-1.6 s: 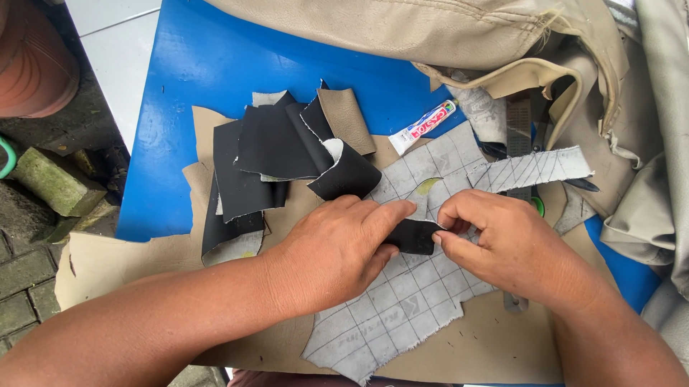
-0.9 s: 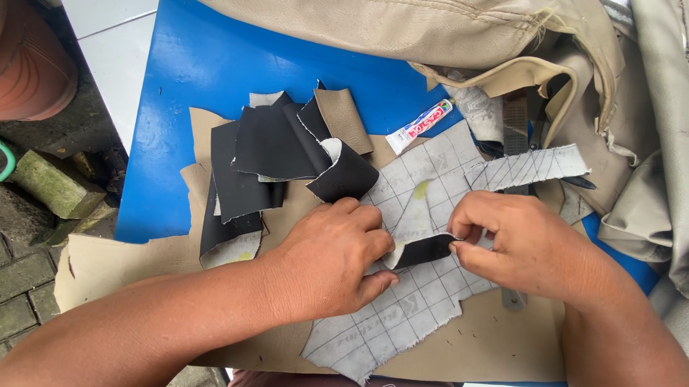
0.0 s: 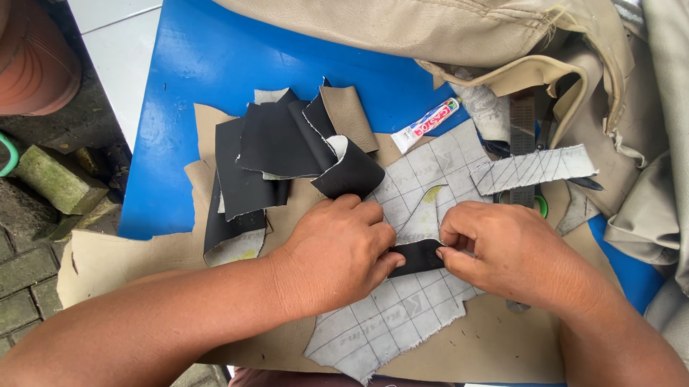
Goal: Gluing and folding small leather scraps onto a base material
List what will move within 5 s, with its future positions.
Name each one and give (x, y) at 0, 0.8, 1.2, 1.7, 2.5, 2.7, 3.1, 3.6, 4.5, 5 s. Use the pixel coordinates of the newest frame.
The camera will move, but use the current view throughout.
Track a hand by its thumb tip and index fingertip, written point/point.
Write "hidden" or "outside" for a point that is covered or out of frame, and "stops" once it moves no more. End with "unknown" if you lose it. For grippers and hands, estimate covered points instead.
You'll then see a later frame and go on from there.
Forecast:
black leather scrap with grey backing: (419, 245) (419, 245) (418, 244) (423, 245) (422, 256) (422, 261) (427, 261) (411, 248) (405, 233) (410, 216)
left hand: (400, 262)/(375, 250) (392, 245)/(392, 251) (409, 265)/(386, 250) (401, 272)/(384, 250) (403, 273)/(387, 249) (405, 268)/(410, 242) (412, 255)/(396, 259) (415, 256)/(404, 254) (404, 244)/(398, 241) (398, 254)/(397, 214)
right hand: (446, 254)/(457, 250) (442, 247)/(425, 246) (416, 263)/(428, 248) (433, 249)/(450, 229) (442, 275)/(446, 278) (436, 275)/(444, 279) (458, 286)/(427, 276) (435, 246)/(422, 236) (415, 253)/(405, 216) (441, 235)/(418, 226)

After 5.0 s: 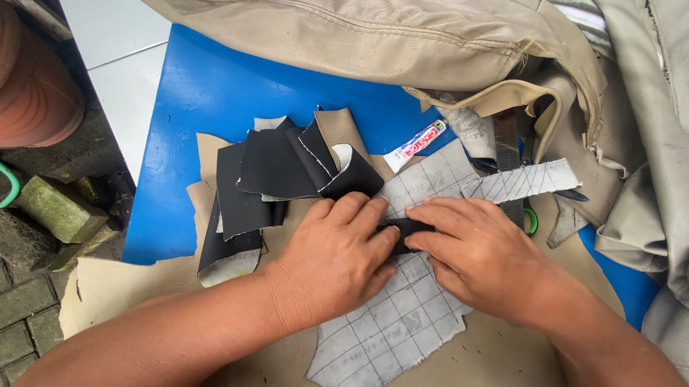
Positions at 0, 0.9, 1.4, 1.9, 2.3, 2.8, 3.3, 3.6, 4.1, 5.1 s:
black leather scrap with grey backing: (403, 232) (411, 245) (389, 175) (390, 160) stops
black leather scrap with grey backing: (351, 174) (351, 174) (351, 174) (358, 175) (354, 170) (356, 170) (356, 170) (356, 170) (356, 170) (421, 252)
large grey grid-marked sheet: (405, 285) (405, 285) (405, 285) (405, 285) (405, 285) (414, 302) (392, 302) (382, 308) stops
narrow grey crosshatched strip: (522, 182) (522, 182) (522, 182) (529, 187) (534, 190) (509, 188) stops
metal ruler: (511, 213) (511, 213) (511, 213) (511, 213) (511, 213) (511, 213) (527, 242) (497, 238) (486, 230) (486, 230)
left hand: (393, 271)/(390, 231) (387, 261)/(374, 260) (405, 316)/(389, 301) (389, 265)/(393, 217) (384, 250)/(389, 205) (366, 250)/(385, 237) (392, 240)/(384, 250) (391, 256)/(390, 247) (395, 252)/(392, 206) (410, 271)/(384, 288)
right hand: (434, 251)/(411, 242) (434, 238)/(426, 217) (428, 164)/(435, 152) (469, 186)/(461, 173) (466, 218)/(472, 201) (543, 209)/(560, 197) (546, 228)/(514, 191) (497, 223)/(512, 182) (511, 220)/(518, 208) (456, 252)/(452, 244)

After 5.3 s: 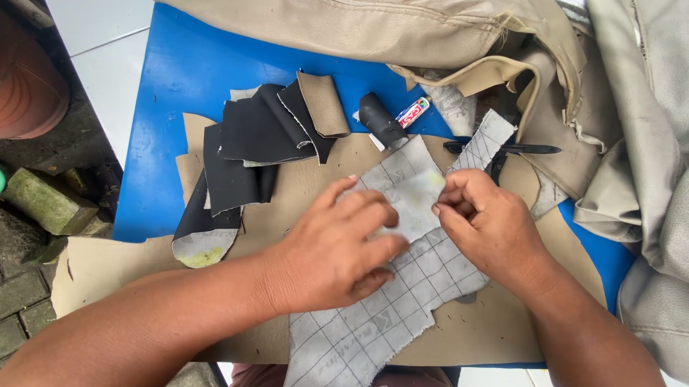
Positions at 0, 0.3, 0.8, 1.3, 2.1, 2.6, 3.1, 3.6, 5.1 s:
black leather scrap with grey backing: (411, 204) (400, 204) (396, 201) (401, 198) (388, 190) stops
narrow grey crosshatched strip: (482, 146) (482, 146) (482, 146) (483, 123) (470, 157) stops
Castol glue tube: (408, 116) (408, 116) (408, 116) (408, 116) (478, 198) (403, 233) (410, 235) (422, 229) (407, 235)
left hand: (386, 281)/(401, 243) (353, 213)/(378, 201) (360, 217)/(355, 225) (353, 223)/(376, 219) (384, 245)/(371, 228) (370, 246)/(384, 210) stops
right hand: (440, 210)/(444, 195) (434, 198)/(444, 188) (418, 245)/(414, 203) (449, 155)/(444, 148) (450, 210)/(462, 191) (384, 238)/(390, 224) (391, 234)/(399, 229) (405, 227)/(411, 222) (388, 239)/(390, 228)

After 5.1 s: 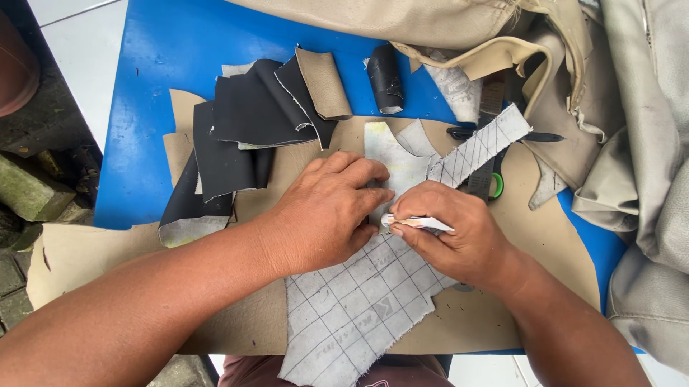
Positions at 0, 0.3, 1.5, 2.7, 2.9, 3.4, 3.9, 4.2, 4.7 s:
black leather scrap with grey backing: (396, 173) (397, 177) (397, 180) (398, 180) (397, 180) (398, 180) (400, 191) (399, 187) (397, 182)
Castol glue tube: (421, 223) (438, 220) (451, 160) stops
left hand: (374, 235)/(390, 197) (375, 235)/(391, 194) (376, 232)/(375, 213) (364, 222)/(375, 212) (364, 224)/(376, 212) (366, 223)/(380, 209) (380, 238)/(378, 225) (377, 215)/(364, 208) (373, 198)/(360, 199)
right hand: (395, 226)/(398, 215) (411, 229)/(410, 213) (431, 234)/(438, 220) (445, 192)/(457, 190) (443, 215)/(433, 196) (425, 234)/(431, 218) (443, 225)/(442, 223) (428, 219)/(429, 202) (420, 194)/(434, 208)

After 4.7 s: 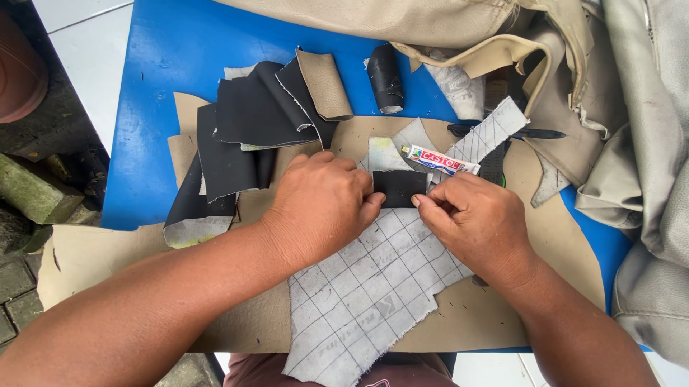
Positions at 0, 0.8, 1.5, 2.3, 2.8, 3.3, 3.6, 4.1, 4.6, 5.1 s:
black leather scrap with grey backing: (397, 181) (394, 184) (395, 183) (392, 207) (391, 215) (398, 219) (392, 217) (399, 223) (388, 223) (397, 212)
left hand: (374, 196)/(360, 198) (376, 198)/(376, 181) (380, 202)/(375, 176) (389, 227)/(373, 227) (390, 262)/(373, 234) (390, 269)/(384, 221) (388, 274)/(374, 235) (390, 276)/(374, 242) (373, 272)/(389, 223) (392, 231)/(370, 228)
right hand: (420, 192)/(434, 206) (421, 202)/(408, 183) (415, 197)/(411, 181) (406, 231)/(407, 222) (403, 254)/(399, 216) (415, 199)/(420, 177) (399, 204)/(400, 183) (403, 213)/(400, 171) (408, 236)/(400, 226) (396, 238)/(398, 225)

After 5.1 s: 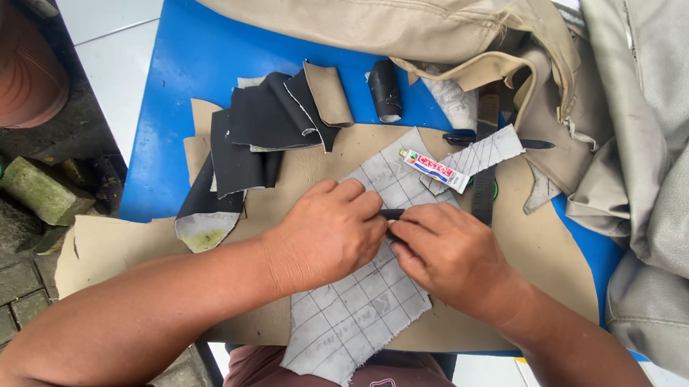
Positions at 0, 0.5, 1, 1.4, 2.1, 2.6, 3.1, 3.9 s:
black leather scrap with grey backing: (392, 216) (403, 114) (372, 99) stops
narrow grey crosshatched strip: (480, 155) (480, 155) (480, 155) (448, 171) (464, 159) (463, 167) (475, 161) (477, 163)
Castol glue tube: (435, 170) (435, 170) (417, 162) (434, 170) (434, 170) (434, 170) (435, 167) (454, 145)
left hand: (386, 232)/(366, 230) (388, 284)/(386, 270) (395, 270)/(382, 269) (391, 276)/(383, 271) (393, 277)/(393, 263) (394, 275)/(401, 259) (389, 274)/(395, 257) (372, 229)/(374, 186)
right hand: (390, 239)/(392, 227) (418, 114)/(414, 106) (416, 154)/(416, 139) (473, 155)/(467, 142) (484, 156)/(477, 133) (479, 157)/(484, 149) (444, 177)/(443, 155) (484, 158)/(509, 148)

